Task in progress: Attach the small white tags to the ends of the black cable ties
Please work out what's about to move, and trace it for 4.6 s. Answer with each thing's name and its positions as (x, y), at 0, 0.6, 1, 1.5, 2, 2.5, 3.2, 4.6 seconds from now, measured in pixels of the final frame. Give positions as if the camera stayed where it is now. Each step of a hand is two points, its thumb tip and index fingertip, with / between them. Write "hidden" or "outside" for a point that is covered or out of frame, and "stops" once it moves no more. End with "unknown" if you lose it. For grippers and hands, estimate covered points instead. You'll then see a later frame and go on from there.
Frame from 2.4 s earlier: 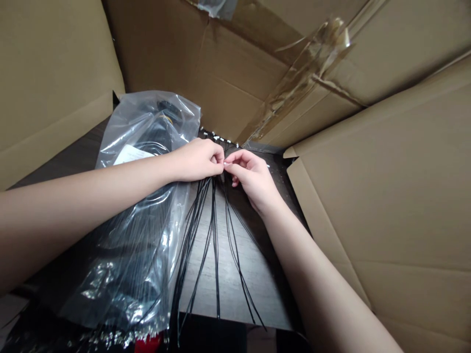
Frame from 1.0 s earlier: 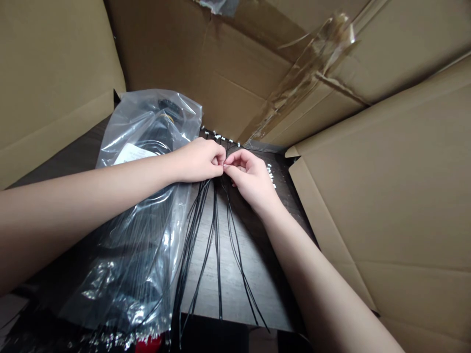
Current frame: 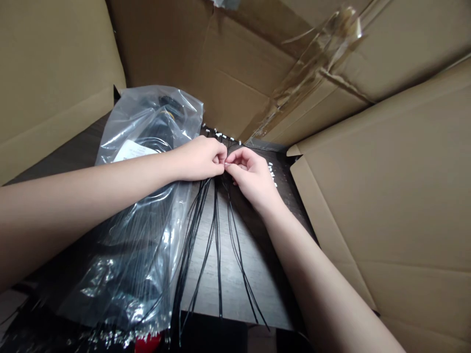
left hand: (219, 166)/(220, 171) (219, 167)/(220, 172) (218, 168)/(219, 173) (219, 168)/(220, 172) (218, 169)/(220, 172) (219, 168)/(220, 172) (224, 165)/(224, 169) (226, 157)/(225, 166)

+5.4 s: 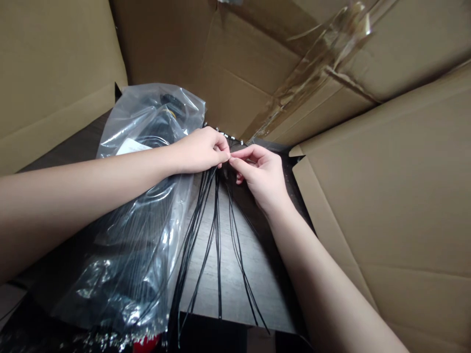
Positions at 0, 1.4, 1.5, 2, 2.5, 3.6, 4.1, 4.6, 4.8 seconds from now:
right hand: (227, 159)/(232, 159) (227, 158)/(233, 159) (227, 159)/(233, 160) (227, 158)/(234, 160) (229, 159)/(234, 160) (229, 170)/(230, 166) (228, 166)/(231, 164) stops

